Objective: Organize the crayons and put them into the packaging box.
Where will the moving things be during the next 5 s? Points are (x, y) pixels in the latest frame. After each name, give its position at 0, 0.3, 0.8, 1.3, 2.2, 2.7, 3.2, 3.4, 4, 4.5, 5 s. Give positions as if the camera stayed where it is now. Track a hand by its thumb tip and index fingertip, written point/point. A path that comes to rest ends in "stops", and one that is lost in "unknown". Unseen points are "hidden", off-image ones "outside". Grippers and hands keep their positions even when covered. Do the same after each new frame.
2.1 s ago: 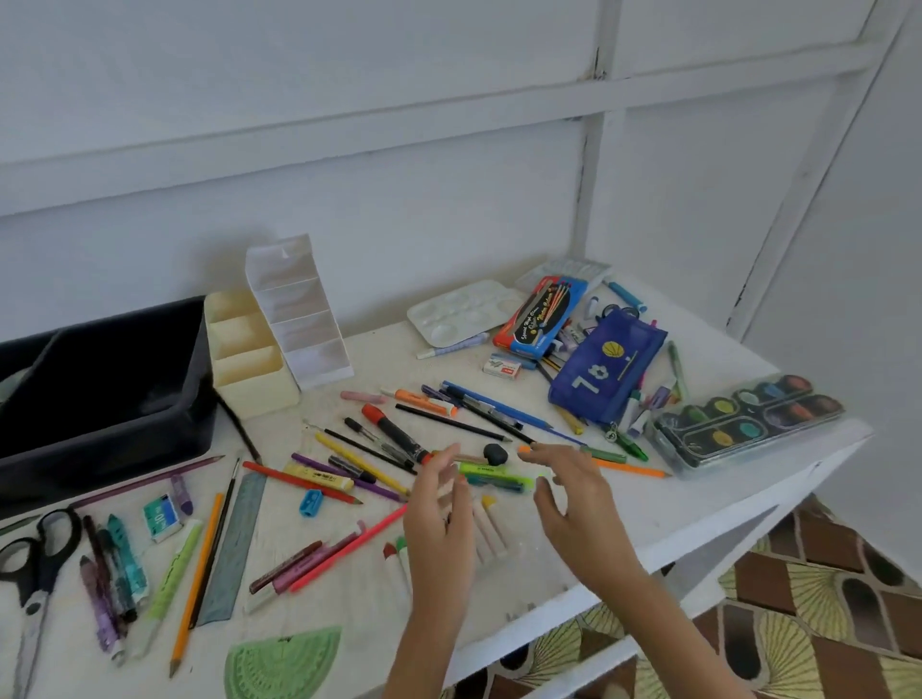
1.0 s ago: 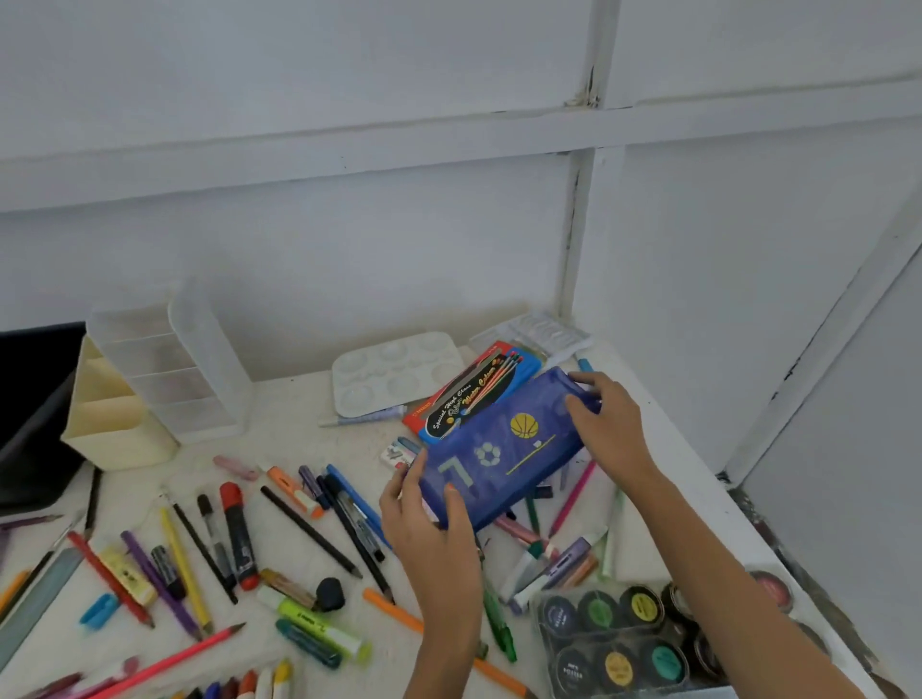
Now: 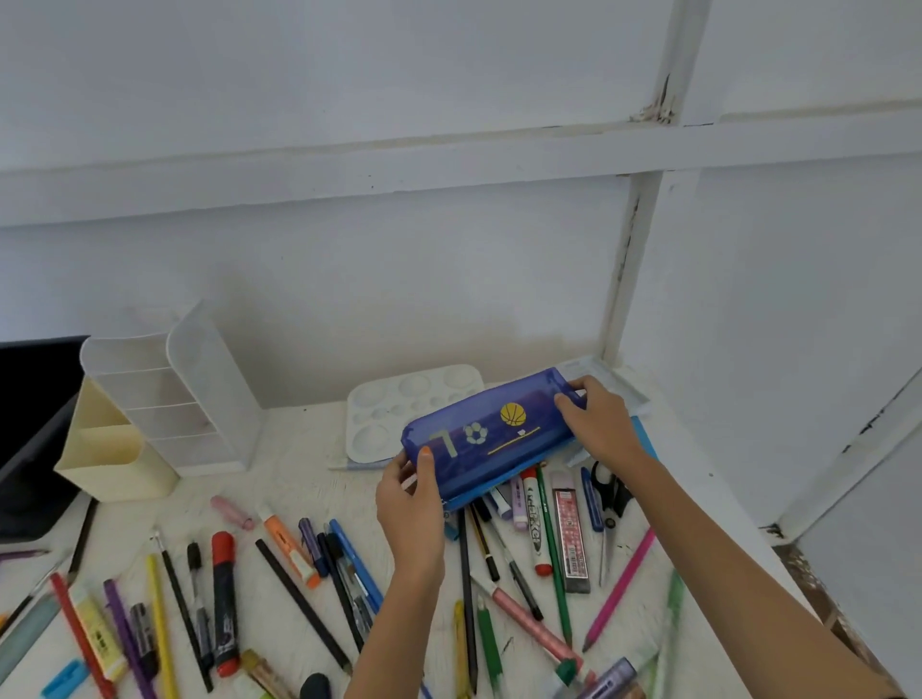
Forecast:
blue pencil pouch: (490, 432) (473, 419) (469, 378) (479, 390) stops
blue and orange watercolor box: (497, 474) (483, 458) (474, 412) (487, 424) (471, 428) stops
blue crayon with white wrapper: hidden hidden hidden hidden (613, 435) (591, 450) (461, 457) (418, 506) (404, 685) outside outside
green crayon with white wrapper: (558, 680) (558, 680) (558, 680) (558, 680) (558, 680) (558, 680) (558, 680) (558, 680) (535, 680) outside outside
left hand: (423, 447)/(417, 440) (391, 422)/(391, 415) (386, 378)/(380, 358) (418, 387)/(398, 363) (583, 460)/(580, 470) (580, 461)/(581, 449) (438, 462)/(454, 467) (395, 508)/(406, 506) (392, 678)/(398, 663) outside outside
right hand: (557, 392)/(563, 386) (549, 387)/(551, 384) (545, 368)/(552, 361) (554, 374)/(565, 366) (626, 439)/(610, 421) (616, 441)/(604, 419) (601, 460)/(583, 434) (552, 502)/(532, 491) outside outside outside

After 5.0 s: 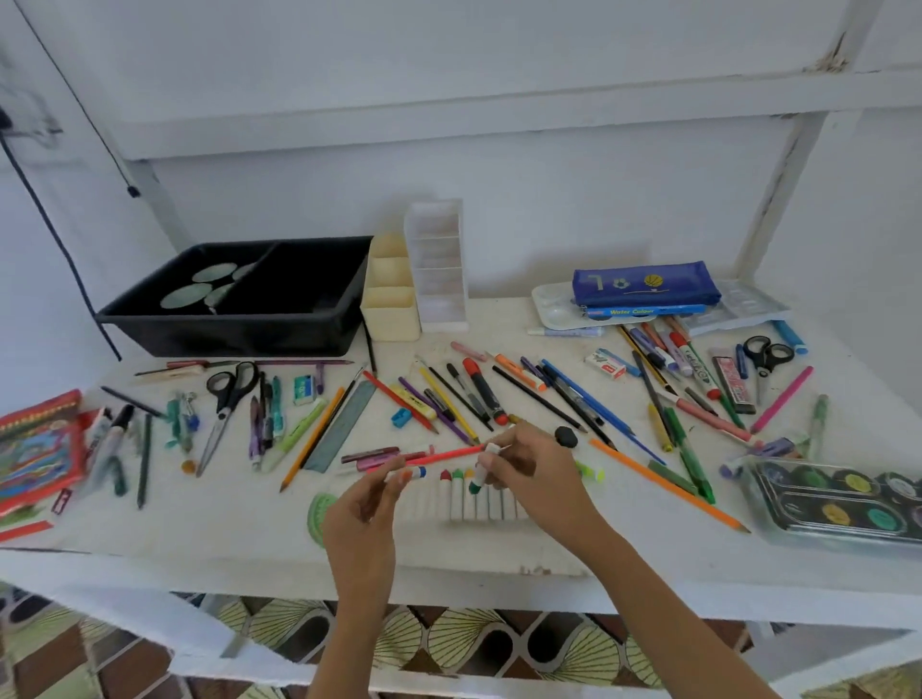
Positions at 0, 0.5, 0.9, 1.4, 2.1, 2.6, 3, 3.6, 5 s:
clear pack of white-wrapped crayons: (490, 497) (490, 497) (490, 497) (490, 497) (487, 494) (487, 493) (489, 490) (493, 487) (634, 521)
blue crayon with white wrapper: (405, 474) (415, 498) (421, 499) (422, 501) (424, 486) stops
green crayon with white wrapper: (487, 458) (436, 497) (437, 499) (434, 495) (579, 502) stops
left hand: (402, 473)/(402, 457) (406, 521)/(410, 484) (410, 533)/(415, 492) (415, 542)/(417, 497) (424, 536)/(429, 493) (440, 533)/(438, 506) (493, 492)/(465, 448) (500, 499)/(476, 450) (618, 549)/(600, 496)
right hand: (482, 454)/(487, 454) (433, 499)/(429, 501) (431, 506)/(431, 483) (449, 509)/(443, 480) (569, 485)/(555, 454) (562, 507)/(553, 478) (557, 504)/(556, 482) (553, 504)/(548, 480) (693, 554)/(685, 518)

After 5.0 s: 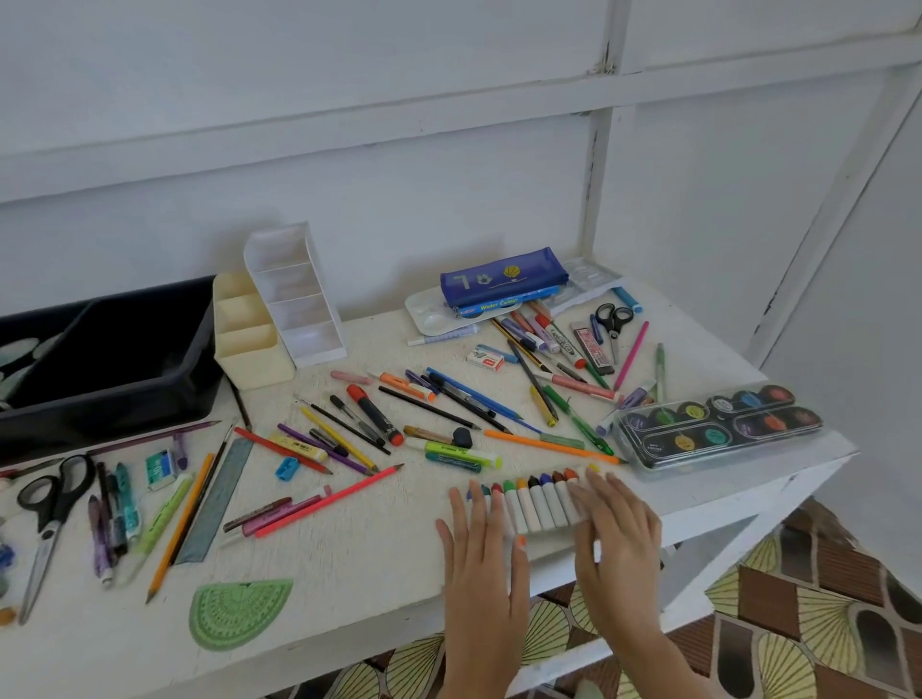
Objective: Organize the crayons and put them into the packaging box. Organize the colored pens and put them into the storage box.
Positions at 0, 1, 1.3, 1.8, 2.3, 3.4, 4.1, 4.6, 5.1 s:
blue pencil pouch: (504, 277) (504, 277) (504, 277) (504, 277) (504, 277) (487, 283) (462, 294) stops
clear plastic crayon tray: (581, 281) (581, 281) (581, 281) (581, 281) (581, 281) (565, 283) (592, 298) (513, 348) (373, 462)
left hand: (523, 536)/(499, 490) (543, 513)/(530, 476) (526, 478)/(515, 459) (440, 481)/(444, 461) (549, 325)/(561, 318) (557, 288)/(549, 283) (557, 262)/(551, 256) (485, 329)/(468, 314) (316, 463)/(291, 442)
right hand: (586, 516)/(575, 485) (570, 501)/(557, 469) (569, 466)/(551, 460) (510, 471)/(482, 469) (608, 338)/(588, 328) (604, 272)/(589, 260) (620, 269)/(601, 246) (541, 292)/(530, 277) (405, 413)/(387, 380)

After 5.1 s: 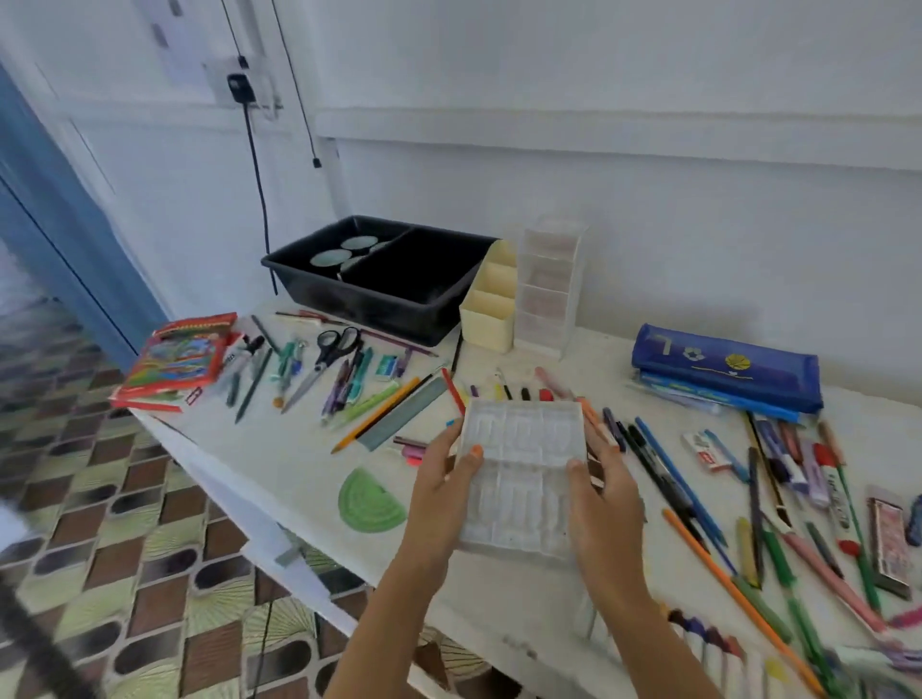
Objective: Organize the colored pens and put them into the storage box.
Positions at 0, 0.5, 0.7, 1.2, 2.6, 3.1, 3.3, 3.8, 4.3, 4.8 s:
clear plastic crayon tray: (521, 476) (458, 559) (469, 558) (490, 541) (467, 523) (470, 526) (485, 539) stops
dark green crayon: (599, 531) (599, 531) (599, 531) (599, 531) (580, 509) (568, 497) (549, 500) (530, 513) stops
black crayon: (502, 426) (502, 426) (502, 426) (502, 426) (502, 426) (502, 426) (502, 426) (518, 431) (515, 441) (514, 459)
left hand: (474, 443)/(468, 413) (414, 524)/(421, 483) (429, 527)/(436, 486) (458, 510)/(473, 473) (502, 510)/(518, 470) (496, 481)/(512, 468) (486, 443)/(502, 432) (508, 428)/(521, 419) (490, 430)/(524, 416) (523, 443)/(524, 437)
right hand: (575, 455)/(577, 413) (490, 575)/(504, 522) (497, 588)/(514, 534) (513, 562)/(534, 518) (581, 520)/(577, 498) (564, 494)/(564, 479) (546, 479)/(554, 449) (534, 491)/(545, 462) (526, 501)/(546, 481) (527, 497)/(551, 477)

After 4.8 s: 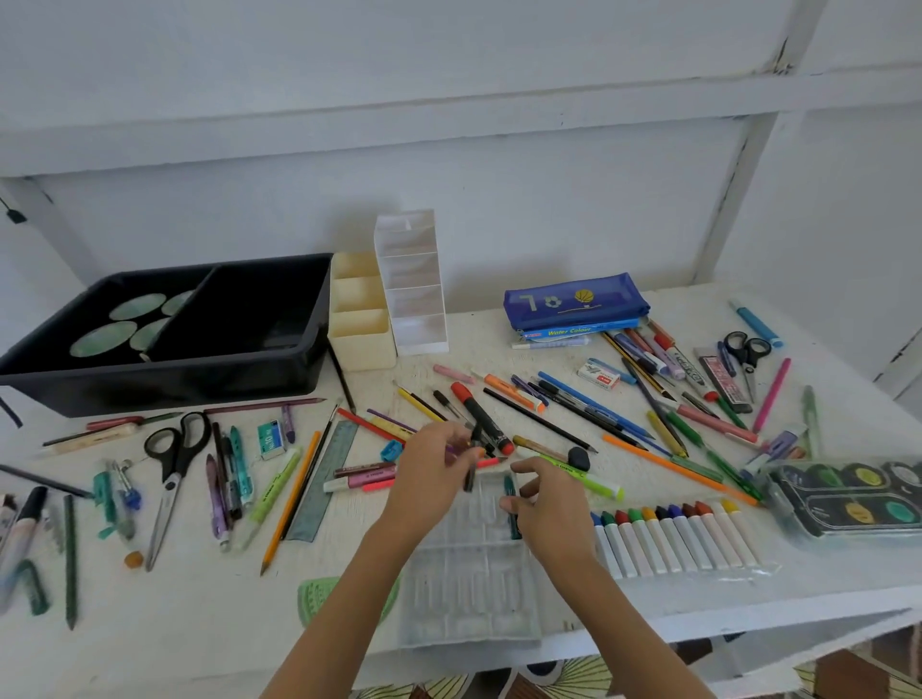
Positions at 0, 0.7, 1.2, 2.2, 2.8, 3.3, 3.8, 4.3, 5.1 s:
black crayon: (473, 461) (501, 510) stops
ochre crayon: (537, 448) (537, 448) (537, 448) (552, 394) (565, 401) (537, 447) (492, 498) (486, 500) (490, 507)
dark purple crayon: (529, 391) (529, 391) (529, 391) (530, 385) (536, 398) (504, 435) (464, 490) (462, 498) (475, 502)
left hand: (479, 441)/(475, 435) (509, 494)/(501, 458) (498, 500)/(502, 484) (510, 379)/(530, 360) (519, 384)/(537, 372) (502, 443)/(503, 440) (467, 503)/(469, 497) (466, 508)/(462, 488) (479, 517)/(477, 486)
right hand: (501, 490)/(511, 460) (520, 498)/(518, 465) (517, 523)/(508, 500) (554, 395)/(553, 381) (567, 408)/(564, 390) (534, 440)/(534, 410) (484, 493)/(483, 461) (484, 515)/(486, 510) (502, 523)/(487, 507)

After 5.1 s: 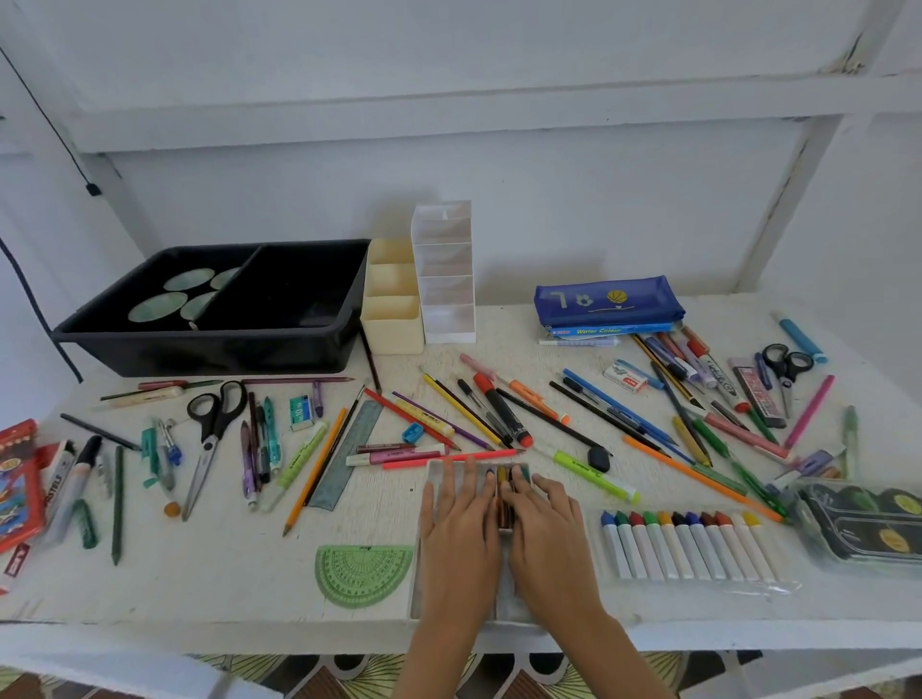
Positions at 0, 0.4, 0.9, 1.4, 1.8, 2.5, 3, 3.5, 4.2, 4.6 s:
reddish-brown crayon: (385, 447) (385, 447) (397, 444) (393, 401) (416, 407) (421, 423) (458, 475) (458, 477) (464, 489) (467, 497)
pink crayon: (477, 365) (477, 365) (477, 365) (477, 365) (471, 364) (471, 376) (500, 463) (482, 494) stops
left hand: (493, 505)/(493, 475) (456, 479)/(468, 450) (399, 456)/(405, 446) (401, 399)/(405, 392) (420, 392)/(422, 383) (419, 409)/(416, 387) (457, 460)/(452, 431) (460, 466)/(449, 439) (469, 475)/(456, 441) (481, 495)/(468, 453)
right hand: (514, 513)/(501, 497) (521, 498)/(506, 491) (479, 461)/(457, 452) (474, 385)/(466, 377) (477, 361)/(485, 371) (461, 361)/(462, 370) (498, 449)/(505, 434) (475, 516)/(482, 464) (492, 494)/(478, 488) (503, 508)/(498, 479)

